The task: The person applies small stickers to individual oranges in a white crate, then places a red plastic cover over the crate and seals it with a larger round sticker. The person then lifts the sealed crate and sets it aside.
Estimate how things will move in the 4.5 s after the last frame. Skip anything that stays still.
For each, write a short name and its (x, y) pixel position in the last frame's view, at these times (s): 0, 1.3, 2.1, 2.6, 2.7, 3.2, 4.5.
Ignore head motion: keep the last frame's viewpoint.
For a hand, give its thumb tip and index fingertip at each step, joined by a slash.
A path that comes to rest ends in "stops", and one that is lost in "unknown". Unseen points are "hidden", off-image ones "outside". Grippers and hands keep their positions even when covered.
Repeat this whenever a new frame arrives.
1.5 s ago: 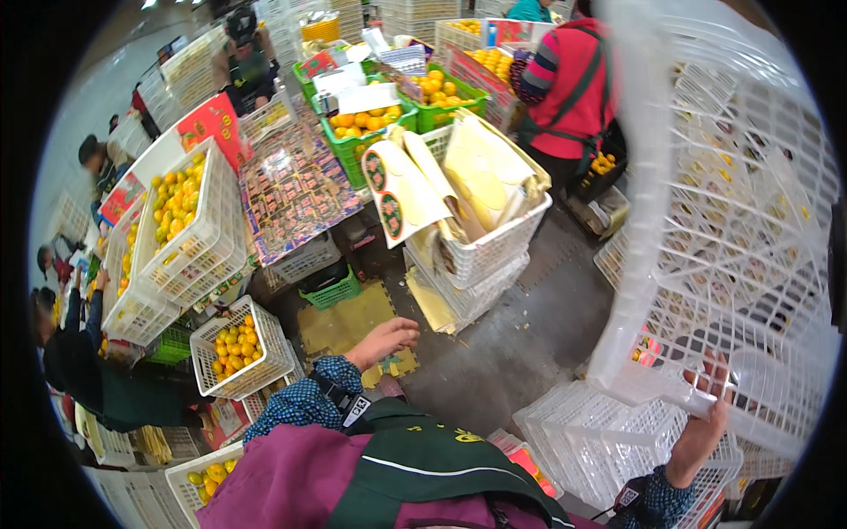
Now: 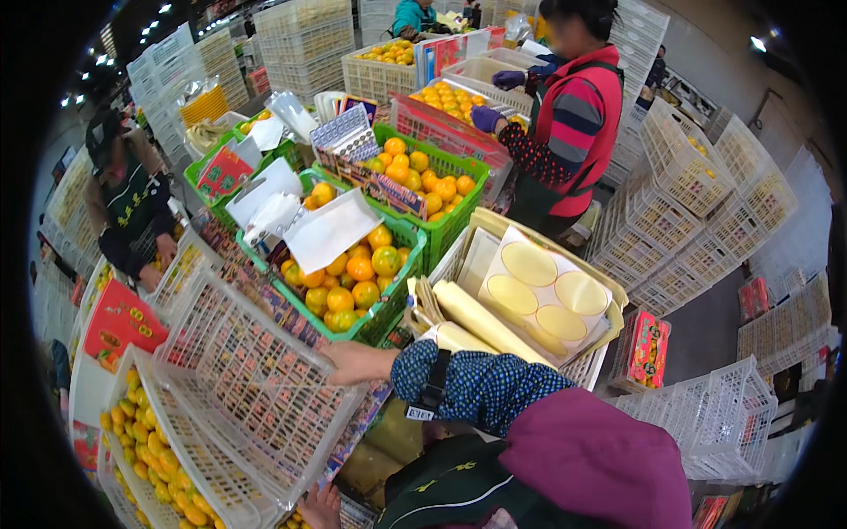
empty translucent white plastic crate: (251, 390) (265, 391) (285, 378) (284, 382) (284, 382) (284, 382) (308, 414)
left hand: (298, 492)/(315, 482) (303, 433)/(312, 433) (324, 494)/(329, 492) (347, 509)/(349, 506) (332, 513)/(336, 506) (263, 267)/(261, 255) (295, 279)/(287, 278)
right hand: (331, 376)/(327, 363) (332, 335)/(328, 324) (370, 321)/(362, 307) (368, 312)/(365, 301) (369, 309)/(366, 299) (370, 310)/(365, 303) (374, 317)/(367, 309)

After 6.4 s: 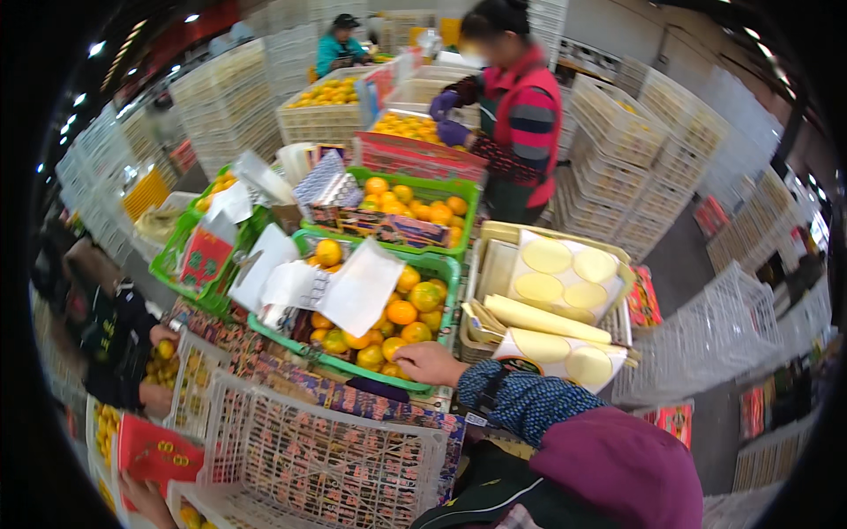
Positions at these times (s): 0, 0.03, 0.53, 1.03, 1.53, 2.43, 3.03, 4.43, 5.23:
red printed sheet with white back: (156, 456) (156, 456) (150, 462) (144, 469) (144, 491) outside outside (574, 528) outside
left hand: (143, 482)/(123, 467) (146, 485)/(129, 471) (167, 477)/(163, 475) (154, 468)/(152, 471) (132, 509)/(129, 505) outside outside outside unknown
right hand: (400, 364)/(396, 360) (400, 363)/(396, 359) (408, 359)/(402, 354) (417, 352)/(412, 349) (415, 350)/(409, 350) (402, 354)/(397, 352) (401, 355)/(395, 353) (389, 372)/(377, 359) (313, 465)/(311, 469)

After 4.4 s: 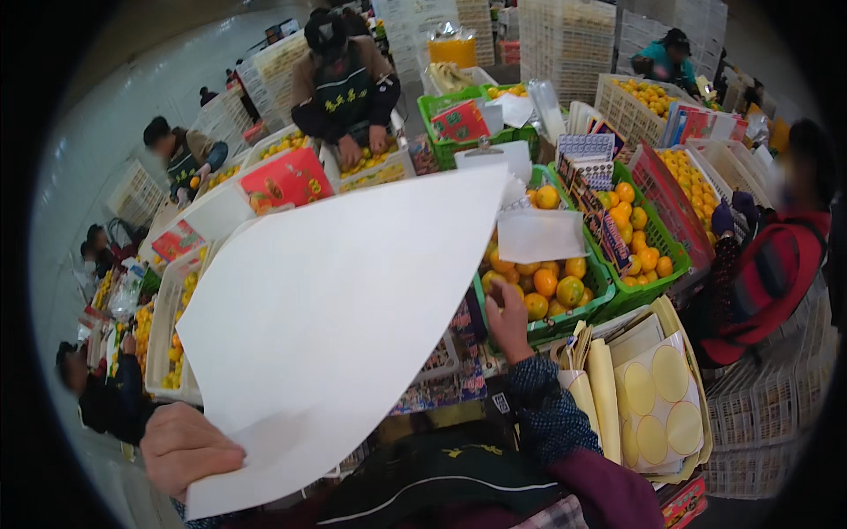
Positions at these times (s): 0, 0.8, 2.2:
red printed sheet with white back: (337, 324) (259, 317) (299, 349)
left hand: (241, 479)/(231, 458) (160, 402)/(162, 387) (200, 345)/(190, 319)
right hand: (488, 297)/(492, 281) (376, 276)/(373, 278) (399, 301)/(402, 313)

